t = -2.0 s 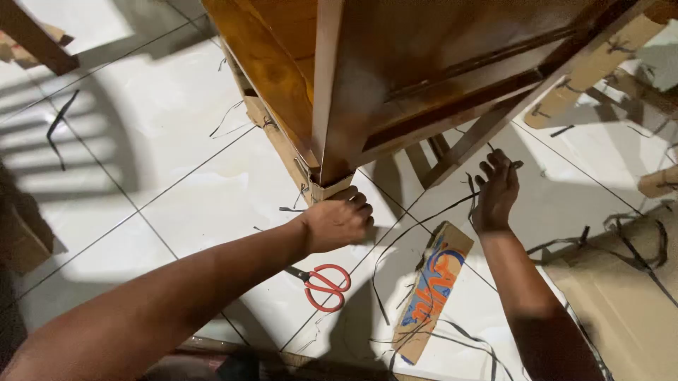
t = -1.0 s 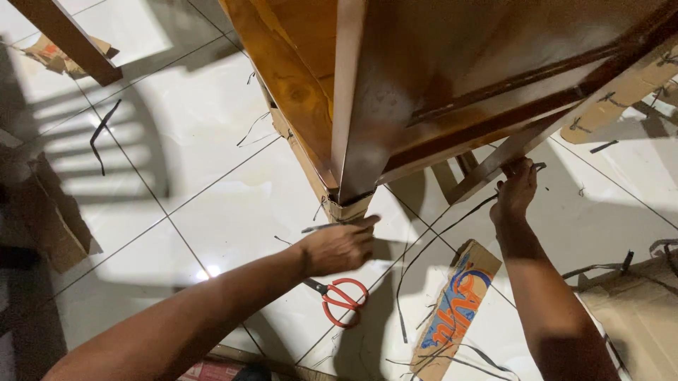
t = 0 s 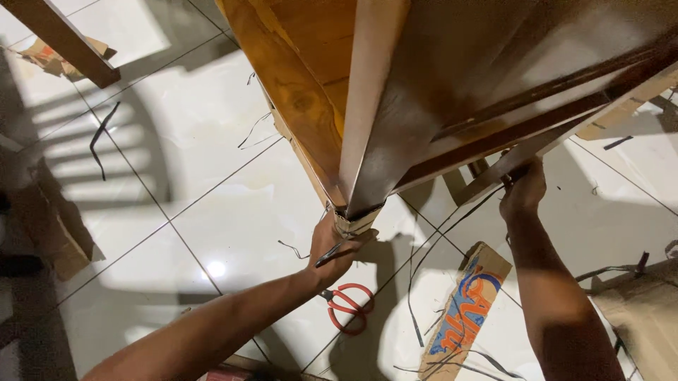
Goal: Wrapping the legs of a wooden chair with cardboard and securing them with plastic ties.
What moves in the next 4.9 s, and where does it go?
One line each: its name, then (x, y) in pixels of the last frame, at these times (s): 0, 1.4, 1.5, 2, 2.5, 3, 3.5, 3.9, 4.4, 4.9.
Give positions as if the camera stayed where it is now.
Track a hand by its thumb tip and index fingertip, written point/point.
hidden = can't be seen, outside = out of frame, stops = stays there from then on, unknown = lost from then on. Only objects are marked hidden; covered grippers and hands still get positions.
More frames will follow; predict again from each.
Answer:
wooden chair: (418, 101) (398, 75) (383, 69) (356, 73) (350, 83) (437, 159) stops
cardboard strip with orange and blue print: (464, 312) (464, 312) (464, 312) (464, 312) (464, 312) (464, 312) (463, 315) (461, 313) (516, 374) outside
long black plastic tie: (447, 230) (435, 229) (429, 234) (398, 244) (378, 259) (413, 295) (480, 312) (474, 306) outside outside
left hand: (370, 232)/(356, 204) (305, 178)/(288, 149) (294, 176)/(262, 139) (264, 150)/(238, 134) (251, 130)/(235, 116) (340, 266)/(347, 258) (378, 305)/(383, 301) (401, 312)/(406, 308) outside/(477, 351) outside
right hand: (525, 157)/(522, 155) (493, 155)/(489, 153) (488, 161)/(482, 160) (450, 202)/(440, 203) (413, 240)/(401, 229) (410, 306)/(400, 310) (466, 320)/(482, 330) (462, 323)/(470, 333) outside outside

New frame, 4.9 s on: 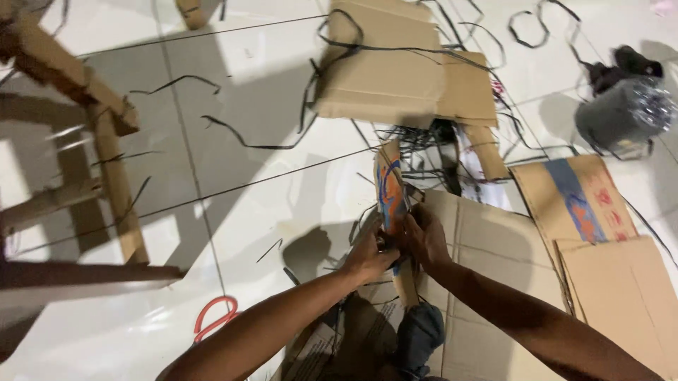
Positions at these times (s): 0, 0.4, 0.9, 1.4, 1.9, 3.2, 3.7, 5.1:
cardboard strip with orange and blue print: (394, 215) (398, 217) (396, 211) (399, 200) (399, 194) (364, 204) stops
cardboard piece with white and red printed side: (482, 180) (482, 180) (482, 180) (482, 180) (481, 162) (351, 161) (259, 176) (40, 315)
long black plastic tie: (415, 217) (442, 277) (455, 267) (451, 257) (449, 256) (375, 170) (296, 185) (250, 272)
left hand: (397, 248)/(387, 216) (406, 247)/(389, 224) (395, 247)/(384, 233) (406, 243)/(398, 233) (388, 231)/(382, 226) (328, 202)/(330, 198) (242, 196)/(241, 182) (86, 307)/(39, 309)
right hand: (399, 213)/(399, 218) (430, 215)/(438, 215) (451, 218)/(450, 207) (449, 214)/(447, 199) (451, 204)/(457, 195) (381, 143)/(380, 145) (313, 196)/(314, 196) (117, 283)/(137, 251)

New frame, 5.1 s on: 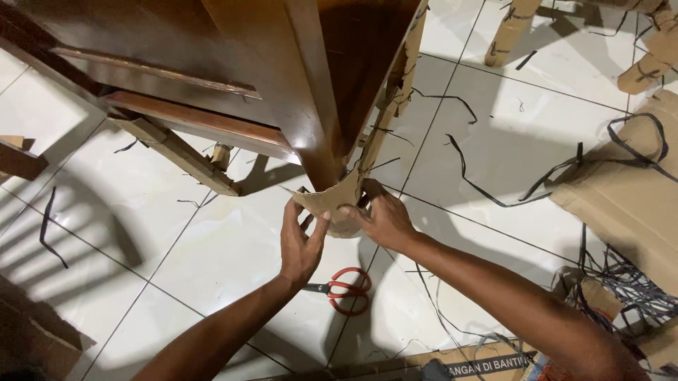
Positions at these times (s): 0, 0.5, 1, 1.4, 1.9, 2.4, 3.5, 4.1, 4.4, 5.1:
long black plastic tie: (422, 277) (421, 273) (412, 268) (412, 258) (448, 252) (409, 260) (385, 241) (384, 242) (296, 194) (315, 205)
left hand: (328, 212)/(305, 192) (353, 208)/(321, 170) (353, 210)/(338, 190) (362, 207)/(339, 187) (362, 208)/(335, 187) (365, 209)/(347, 189) (355, 214)/(350, 175) (296, 179)/(303, 175) (299, 186)/(301, 188) (322, 198)/(321, 206)
right hand: (344, 210)/(361, 198) (337, 199)/(353, 194) (351, 209)/(363, 199) (383, 204)/(397, 213) (479, 167)/(484, 180) (383, 189)/(383, 206) (318, 203)/(338, 213) (317, 201)/(326, 202) (319, 200)/(324, 196) (327, 194)/(364, 206)

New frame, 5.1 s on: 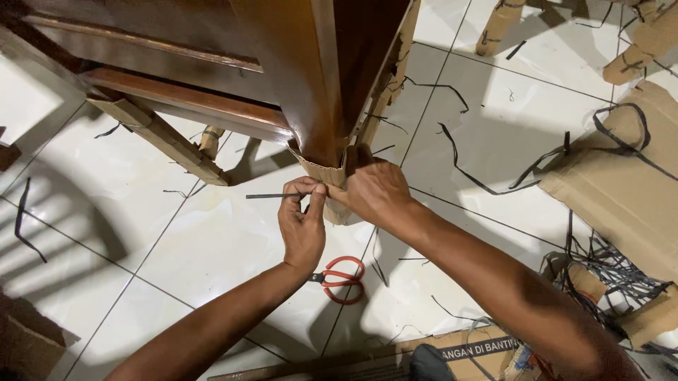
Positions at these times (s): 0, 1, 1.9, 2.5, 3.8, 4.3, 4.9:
long black plastic tie: (312, 193) (318, 202) (319, 213) (321, 212) (328, 200) stops
left hand: (319, 185)/(318, 193) (328, 192)/(327, 200) (332, 205)/(336, 212) (337, 212)/(338, 216) (321, 205)/(326, 209) (325, 200)/(327, 205) (339, 194)/(337, 200)
right hand: (324, 181)/(362, 193) (333, 229)/(330, 234) (324, 201)/(318, 194) (325, 201)/(321, 196) (341, 204)/(337, 201) stops

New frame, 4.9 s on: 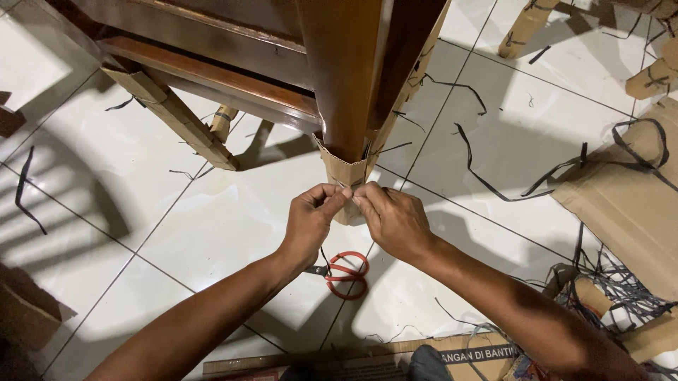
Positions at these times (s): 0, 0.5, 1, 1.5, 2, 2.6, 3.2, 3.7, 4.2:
long black plastic tie: (349, 193) (354, 201) (353, 190) (346, 190) (344, 189) (354, 191) (355, 186) (366, 187) (350, 187)
left hand: (355, 189)/(352, 195) (349, 193)/(351, 200) (352, 192)/(353, 198) (355, 193)/(355, 198) (350, 192)/(350, 195) (345, 194)/(344, 200) (339, 186)/(342, 195) (374, 213)/(364, 224) (336, 186)/(334, 202)
right hand: (358, 199)/(356, 198) (364, 204)/(364, 204) (366, 188)/(359, 189) (345, 186)/(347, 192) (349, 192)/(356, 189) (372, 187)/(367, 195) (384, 168)/(377, 171) (372, 160)/(367, 165) (357, 157)/(363, 175)

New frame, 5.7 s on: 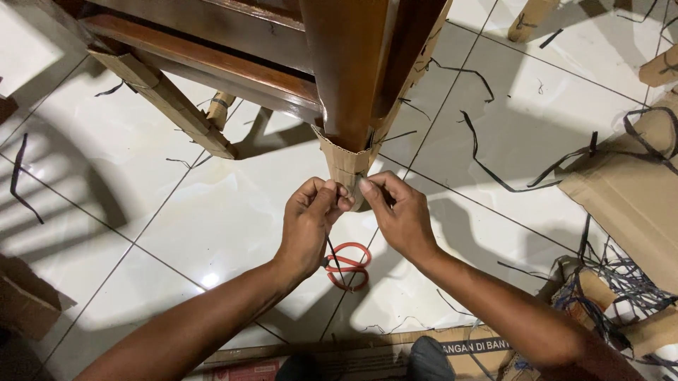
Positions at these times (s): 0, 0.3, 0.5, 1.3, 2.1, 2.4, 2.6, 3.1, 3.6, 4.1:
left hand: (331, 182)/(336, 197) (331, 181)/(336, 191) (341, 185)/(348, 184) (352, 206)/(358, 202) (354, 184)/(356, 180) (355, 181)/(355, 181) (352, 182)/(351, 183) (352, 181)/(353, 181) (354, 190)/(356, 186) (350, 182)/(350, 186)
right hand: (366, 185)/(361, 190) (355, 184)/(352, 185) (358, 185)/(353, 190) (364, 190)/(359, 190) (362, 185)/(357, 186) (363, 183)/(364, 186) (366, 180)/(371, 180) (365, 179)/(360, 178) (364, 186)/(363, 185) (364, 185)/(364, 186)

